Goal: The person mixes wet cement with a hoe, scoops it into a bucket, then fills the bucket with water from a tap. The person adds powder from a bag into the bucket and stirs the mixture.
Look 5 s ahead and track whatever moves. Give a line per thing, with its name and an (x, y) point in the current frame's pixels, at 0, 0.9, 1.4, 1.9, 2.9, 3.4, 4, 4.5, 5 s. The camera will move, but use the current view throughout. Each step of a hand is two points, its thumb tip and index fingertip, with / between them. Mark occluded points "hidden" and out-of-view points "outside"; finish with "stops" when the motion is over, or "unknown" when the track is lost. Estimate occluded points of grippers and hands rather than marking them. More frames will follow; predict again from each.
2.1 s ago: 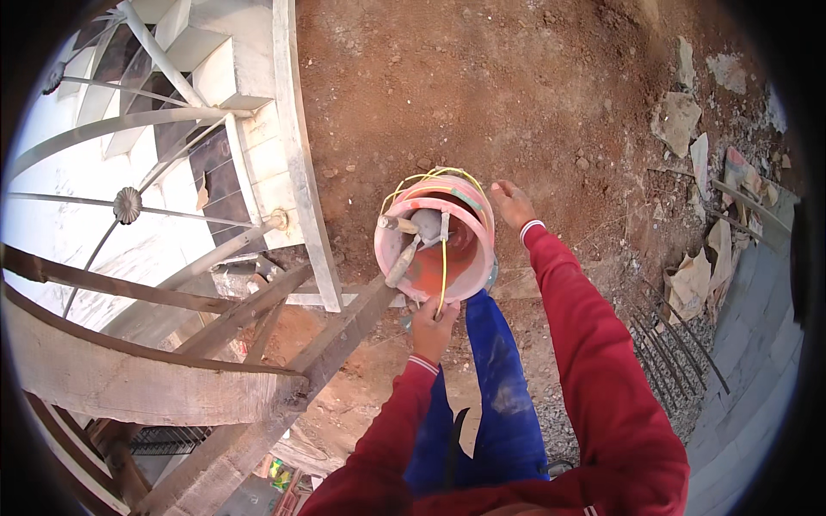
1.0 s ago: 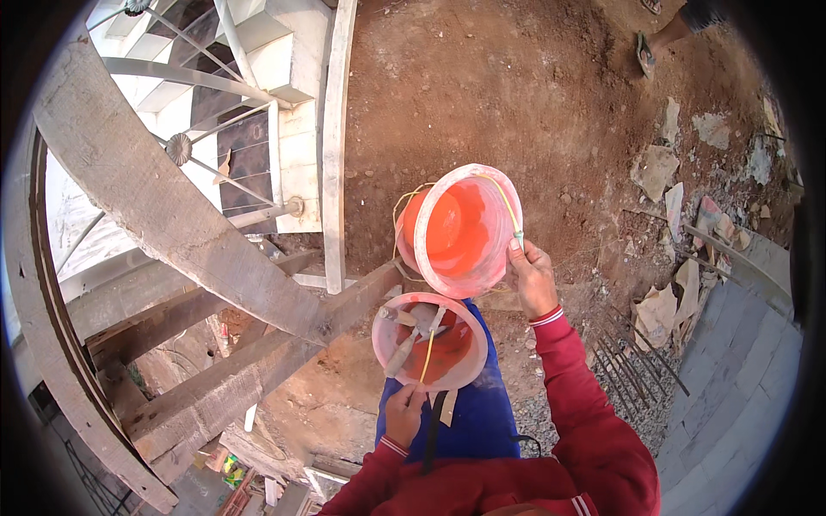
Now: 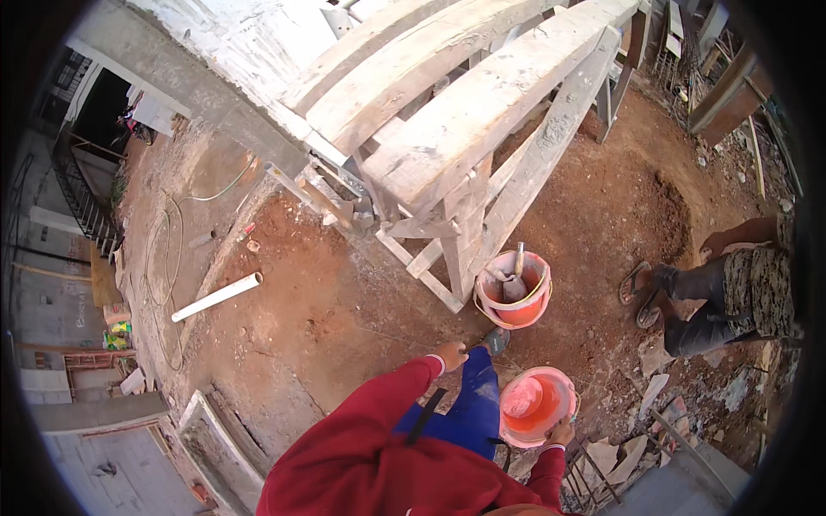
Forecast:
orange bucket with yellow handle: (537, 406) (357, 332) (199, 309) (144, 357) (132, 273) (137, 221) (163, 186) (177, 156) (197, 121)
green garden hose: (174, 245) (174, 245) (174, 245) (174, 245) (174, 245) (174, 245) (174, 245) (213, 153) (229, 132)
left hand: (468, 356)/(463, 346) (264, 396)/(268, 395) (268, 439)/(271, 436) (152, 372)/(158, 375) (124, 265)/(125, 263) (130, 222)/(132, 221) (153, 184)/(154, 183) (164, 155)/(164, 155) (186, 116)/(186, 118)
right hand: (573, 413)/(563, 420) (361, 318)/(361, 323) (196, 302)/(197, 305) (139, 341)/(141, 343) (143, 247)/(145, 249) (165, 201)/(167, 205) (226, 113)/(233, 115) (248, 101)/(255, 105) (242, 128)/(239, 132)

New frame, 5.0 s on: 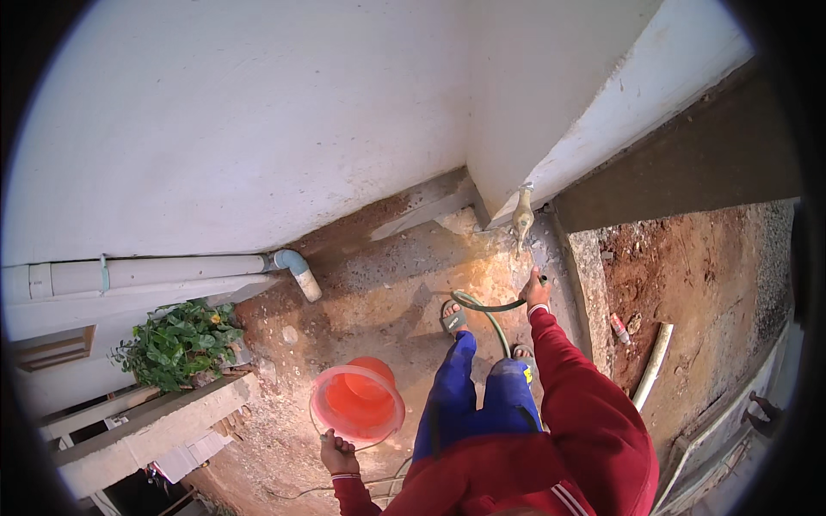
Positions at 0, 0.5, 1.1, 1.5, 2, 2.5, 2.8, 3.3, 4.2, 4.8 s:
orange bucket with yellow handle: (357, 402) (374, 345) (463, 380) (522, 456) (527, 504) outside outside outside outside outside
green garden hose: (488, 310) (549, 377) outside outside outside outside outside outside outside (591, 510)
left hand: (329, 430)/(334, 429) (337, 336)/(335, 348) (478, 357)/(476, 364) (546, 445)/(541, 450) (550, 501)/(549, 503) outside outside outside outside outside
right hand: (531, 259)/(523, 276) (584, 405)/(565, 401) outside unknown

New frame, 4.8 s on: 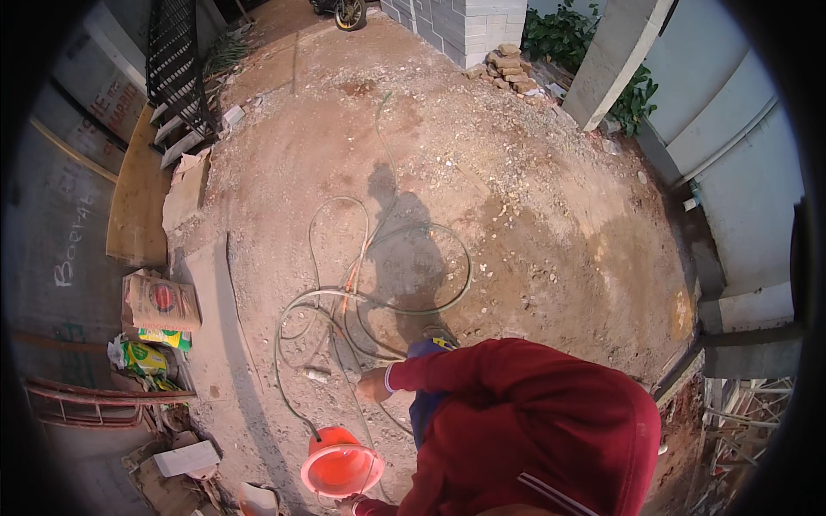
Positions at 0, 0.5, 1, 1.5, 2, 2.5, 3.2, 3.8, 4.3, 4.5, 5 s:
orange bucket with yellow handle: (341, 466) (389, 366) (553, 188) (668, 208) (715, 261) (730, 287) (746, 293) stops
left hand: (330, 499)/(340, 495) (369, 319)/(379, 327) (536, 174)/(536, 183) (673, 188)/(672, 189) (721, 242)/(722, 244) (737, 275)/(738, 277) (747, 286)/(748, 290) stops
right hand: (366, 398)/(362, 394) (552, 269)/(549, 270) (621, 331)/(616, 333) (662, 328)/(657, 328) (686, 339)/(681, 337) (745, 311)/(740, 314) (751, 287)/(752, 295) (754, 293)/(754, 289) (753, 292)/(752, 288) (753, 294)/(753, 290) (756, 301)/(756, 298)

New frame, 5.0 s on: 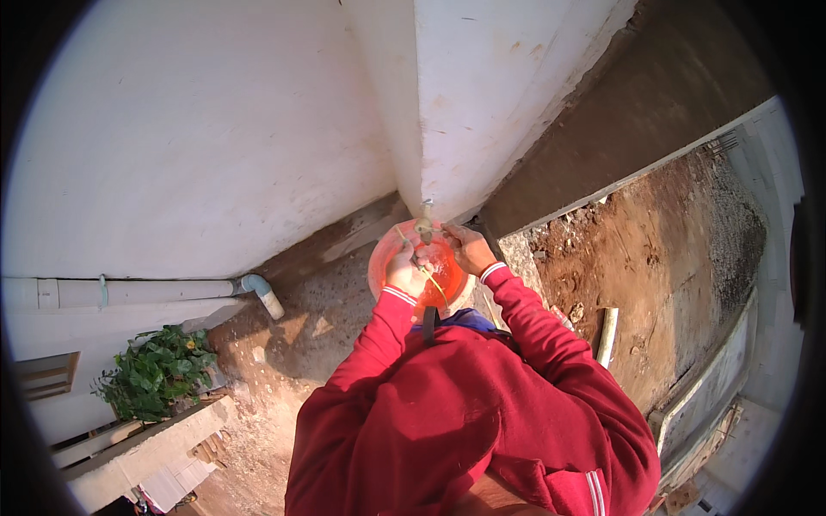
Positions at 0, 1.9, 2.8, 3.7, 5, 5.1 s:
left hand: (405, 242)/(417, 239) (399, 227)/(416, 220) (398, 236)/(402, 223) (403, 236)/(407, 221) (397, 256)/(404, 262) (397, 259)/(403, 265)
right hand: (452, 240)/(444, 224) (443, 253)/(439, 232) (445, 254)/(447, 250) (452, 255)/(443, 230) (480, 274)/(478, 269) (484, 289)/(482, 284)

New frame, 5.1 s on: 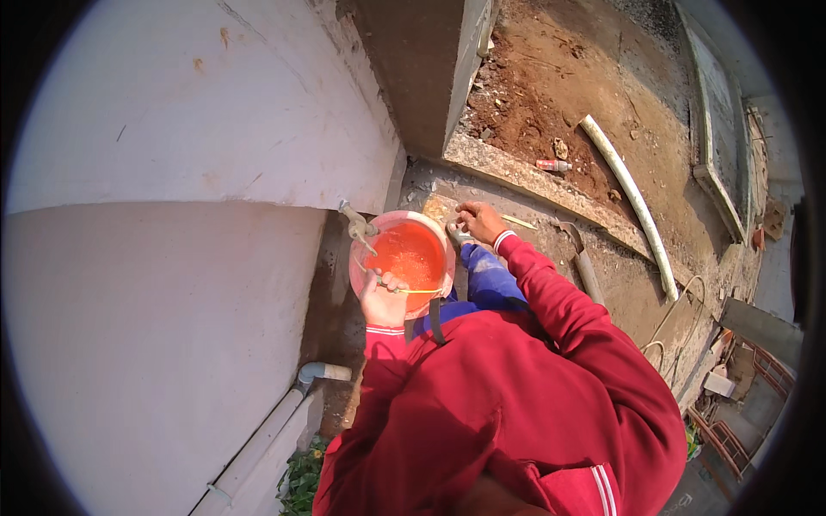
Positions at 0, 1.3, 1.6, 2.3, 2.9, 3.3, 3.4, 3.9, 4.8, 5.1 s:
orange bucket with yellow handle: (403, 263) (627, 300) (660, 323) (676, 371) (681, 405) (684, 419) (680, 426) (676, 427) (689, 439) (688, 436)
left hand: (370, 265)/(378, 266) (643, 259)/(641, 271) (678, 296)/(675, 302) (699, 352)/(694, 355) (696, 391)/(695, 394) (699, 406)/(697, 411) (697, 411)/(695, 416) (687, 417)/(686, 420) (697, 432)/(696, 432) (692, 432)/(691, 433)
right hand: (463, 213)/(458, 210) (573, 406)/(570, 403) (544, 419)/(542, 415) (616, 454)/(616, 452) (599, 448)/(595, 447) (613, 465)/(612, 463) (616, 477)/(615, 474) (620, 468)/(619, 467) (651, 473)/(650, 472) (657, 475)/(655, 474)

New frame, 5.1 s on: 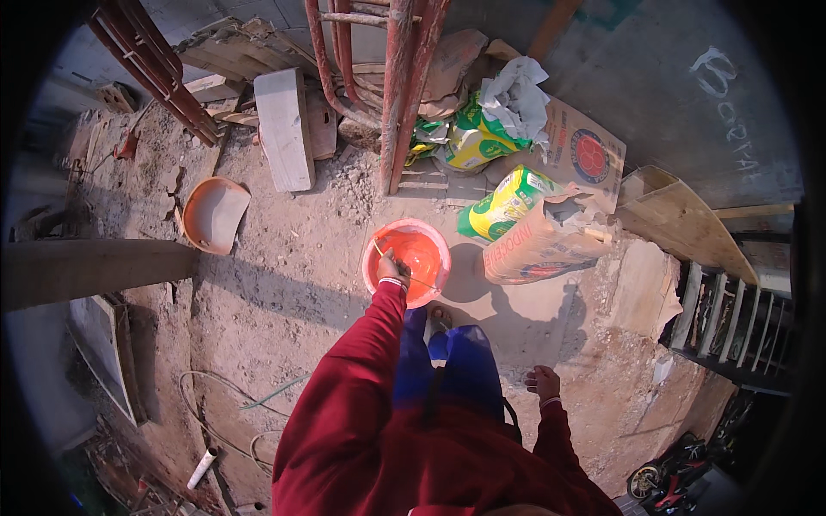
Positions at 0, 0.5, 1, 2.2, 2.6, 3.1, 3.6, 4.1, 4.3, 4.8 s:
orange bucket with yellow handle: (407, 262) (422, 215) (430, 216) stops
wooden-handled trowel: (594, 232) (594, 232) (594, 232) (594, 232) (594, 232) (594, 232) (579, 234) (583, 240) (595, 253) (609, 230)
left hand: (388, 246)/(391, 253) (423, 212)/(425, 216) (395, 267)/(394, 270) (357, 342)/(367, 340) (312, 338)/(321, 339) (297, 321)/(302, 323) (363, 362)/(358, 359) (391, 363)/(389, 365) (404, 362)/(403, 363) (394, 358)/(395, 360)
right hand: (536, 367)/(532, 367) (527, 341)/(526, 344) (509, 272)/(507, 275) (425, 261)/(435, 263) (424, 266)/(432, 268) (502, 266)/(502, 269) (589, 241)/(589, 239) (596, 251)/(591, 236) (608, 268)/(599, 255) (623, 251)/(627, 245)

